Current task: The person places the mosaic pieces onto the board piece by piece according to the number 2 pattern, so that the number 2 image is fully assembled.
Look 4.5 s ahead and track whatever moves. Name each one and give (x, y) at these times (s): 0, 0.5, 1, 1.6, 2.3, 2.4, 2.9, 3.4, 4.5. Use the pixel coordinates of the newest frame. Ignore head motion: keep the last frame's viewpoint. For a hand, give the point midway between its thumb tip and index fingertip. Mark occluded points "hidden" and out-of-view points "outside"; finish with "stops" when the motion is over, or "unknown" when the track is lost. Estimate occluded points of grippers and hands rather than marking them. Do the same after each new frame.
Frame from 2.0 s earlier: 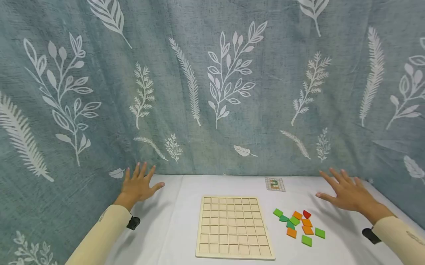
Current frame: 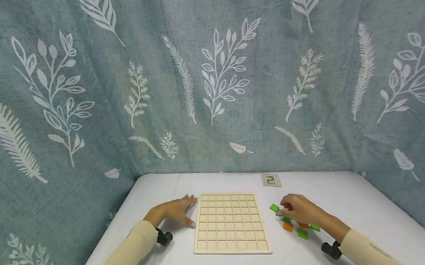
dark green quarter-circle tile: (278, 214) hidden hidden hidden (276, 206) (276, 206) (271, 205) (266, 204) (255, 198)
right hand: (281, 208) (280, 214) (280, 214) (278, 211) (276, 206) (276, 206) (271, 205) (267, 202) (256, 197)

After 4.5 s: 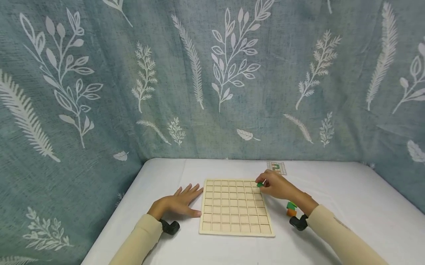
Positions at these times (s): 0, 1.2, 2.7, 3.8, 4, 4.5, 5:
dark green quarter-circle tile: (260, 185) (243, 186) (240, 189) stops
right hand: (261, 184) (245, 184) (242, 186) (242, 187) (241, 187) (242, 187) (255, 183)

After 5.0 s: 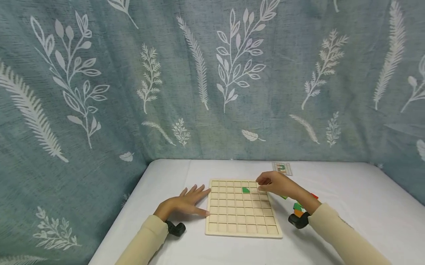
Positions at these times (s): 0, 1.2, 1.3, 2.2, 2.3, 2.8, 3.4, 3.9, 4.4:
right hand: (260, 184) (287, 193) (286, 193) (285, 194) (285, 194) (285, 193) stops

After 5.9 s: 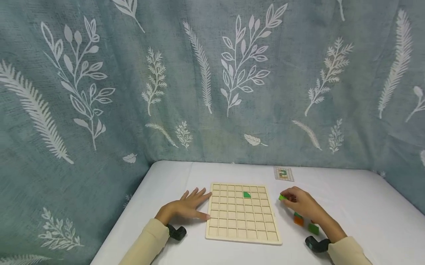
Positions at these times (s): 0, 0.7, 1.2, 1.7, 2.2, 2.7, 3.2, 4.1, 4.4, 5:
light green square tile: (282, 198) (274, 194) (261, 189) (252, 189) (243, 191) (239, 191) stops
right hand: (283, 196) (275, 193) (262, 188) (254, 188) (245, 188) (242, 187) (241, 190) stops

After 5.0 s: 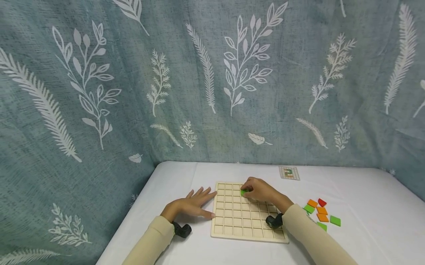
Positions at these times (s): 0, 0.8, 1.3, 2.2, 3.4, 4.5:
right hand: (245, 191) (258, 188) (292, 197) (310, 219) (306, 218) (307, 217)

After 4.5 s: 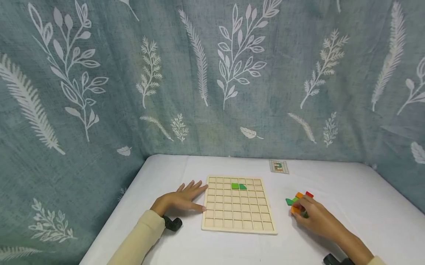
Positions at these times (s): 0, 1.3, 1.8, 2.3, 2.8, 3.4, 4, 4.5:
orange square tile: (296, 210) (287, 203) (276, 192) (265, 185) (251, 179) (239, 179) (232, 182) (231, 182)
right hand: (295, 209) (287, 201) (277, 191) (267, 185) (254, 179) (241, 179) (235, 181) (234, 181)

